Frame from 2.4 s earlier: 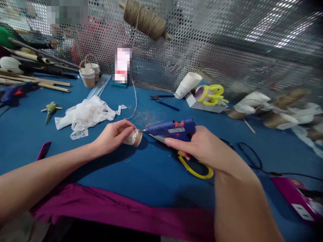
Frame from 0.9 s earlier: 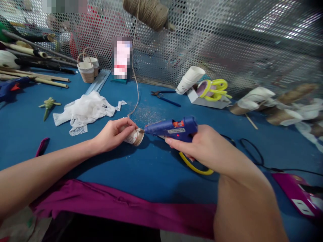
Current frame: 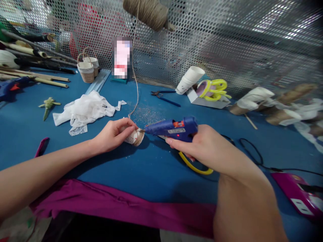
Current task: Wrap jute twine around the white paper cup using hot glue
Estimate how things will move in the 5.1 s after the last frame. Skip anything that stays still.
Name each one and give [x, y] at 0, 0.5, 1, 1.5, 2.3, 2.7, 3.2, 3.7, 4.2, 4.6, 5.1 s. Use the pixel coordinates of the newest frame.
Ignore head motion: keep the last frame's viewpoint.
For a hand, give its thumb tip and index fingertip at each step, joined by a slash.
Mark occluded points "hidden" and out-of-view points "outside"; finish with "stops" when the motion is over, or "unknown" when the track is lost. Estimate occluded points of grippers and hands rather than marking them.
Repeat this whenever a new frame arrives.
right hand: [164, 141]/[175, 148] [165, 141]/[175, 149] [166, 142]/[176, 150] [165, 140]/[176, 149] [166, 142]/[176, 148] [167, 144]/[181, 151] [166, 142]/[178, 150] [165, 138]/[176, 147] [165, 138]/[176, 147] [167, 140]/[179, 151] [168, 141]/[184, 153]

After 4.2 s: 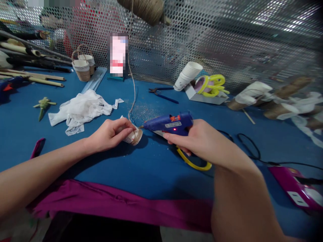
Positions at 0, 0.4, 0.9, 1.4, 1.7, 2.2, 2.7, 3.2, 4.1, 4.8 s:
blue hot glue gun: [173, 124] [174, 125] [175, 126] [175, 127] [176, 127] [175, 127] [174, 130] [174, 125] [174, 126] [174, 128]
right hand: [162, 135]/[174, 144] [164, 137]/[176, 148] [165, 138]/[181, 150] [165, 141]/[191, 150] [165, 141]/[192, 149] [165, 140]/[188, 149] [164, 142]/[193, 147] [163, 137]/[177, 147] [163, 139]/[179, 147] [163, 139]/[188, 146]

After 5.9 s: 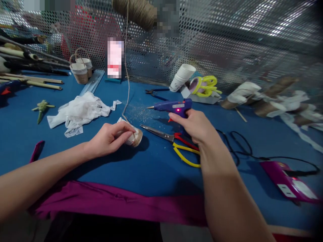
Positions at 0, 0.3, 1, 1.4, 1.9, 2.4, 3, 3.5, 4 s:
white paper cup with twine wrapping: [132, 136] [134, 138] [138, 145] [137, 146] [135, 142] [137, 145] [137, 142] stops
blue hot glue gun: [177, 108] [174, 112] [175, 116] stops
strand of jute twine: [128, 97] [125, 97] [129, 105] [126, 105] [145, 95] [139, 101] [135, 104] [131, 107] [130, 108]
left hand: [130, 133]/[134, 134] [133, 140]/[138, 140] [136, 146]/[142, 146] [139, 153]/[144, 156] [135, 135]/[137, 134] [135, 139]/[139, 137] [135, 141]/[138, 139] stops
right hand: [168, 114]/[172, 118] [172, 115]/[175, 120] [141, 122]/[139, 126] [135, 125]/[131, 129] [153, 114]/[155, 117] [146, 118]/[149, 121] [144, 120]/[145, 125] [138, 125]/[142, 128] [137, 126]/[139, 129]

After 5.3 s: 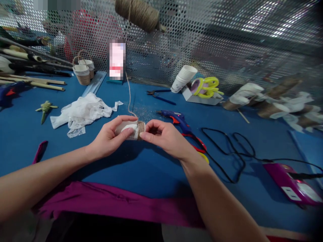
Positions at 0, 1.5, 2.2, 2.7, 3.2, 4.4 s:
blue hot glue gun: [177, 118] [177, 118] [177, 118] [177, 117] [191, 97] [169, 132]
strand of jute twine: [130, 101] [128, 98] [127, 95] [128, 98] [125, 100] [124, 98]
left hand: [132, 129]/[137, 120] [133, 134]/[139, 122] [133, 129]/[138, 121] [132, 130]/[136, 128] [130, 125]/[134, 127] [130, 124]/[133, 125]
right hand: [139, 133]/[146, 135] [142, 125]/[146, 132] [141, 127]/[144, 135] [175, 118]/[181, 120] [179, 110]/[182, 113] [159, 139]/[163, 144]

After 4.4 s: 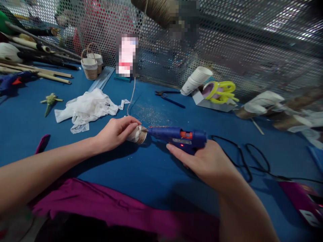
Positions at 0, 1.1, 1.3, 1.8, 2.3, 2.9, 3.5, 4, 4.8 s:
right hand: [168, 144]/[172, 150] [166, 150]/[165, 149] [167, 148]/[170, 152] [166, 148]/[166, 152] [168, 146]/[170, 152] [168, 146]/[173, 153] [168, 142]/[185, 156] [167, 142]/[186, 157] [170, 147]/[189, 162]

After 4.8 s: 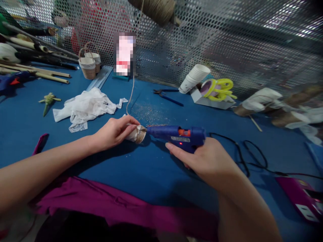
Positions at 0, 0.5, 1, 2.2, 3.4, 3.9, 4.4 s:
white paper cup with twine wrapping: [136, 134] [136, 133] [136, 134] [136, 133] [142, 146] [144, 148] [145, 148]
blue hot glue gun: [180, 136] [178, 141] [181, 136] [189, 117] [184, 120] stops
strand of jute twine: [131, 96] [130, 96] [131, 96] [131, 96] [150, 92] [148, 97] [146, 98]
left hand: [135, 126]/[138, 127] [135, 125]/[137, 126] [135, 126]/[138, 127] [135, 127]/[138, 127] [142, 137]/[147, 134] [143, 141]/[149, 138] [141, 143]/[148, 139]
right hand: [167, 144]/[186, 158] [166, 147]/[175, 157] [167, 144]/[185, 157] [175, 122]/[180, 127] [160, 121]/[161, 124] [155, 123]/[156, 127] [151, 126]/[152, 129]

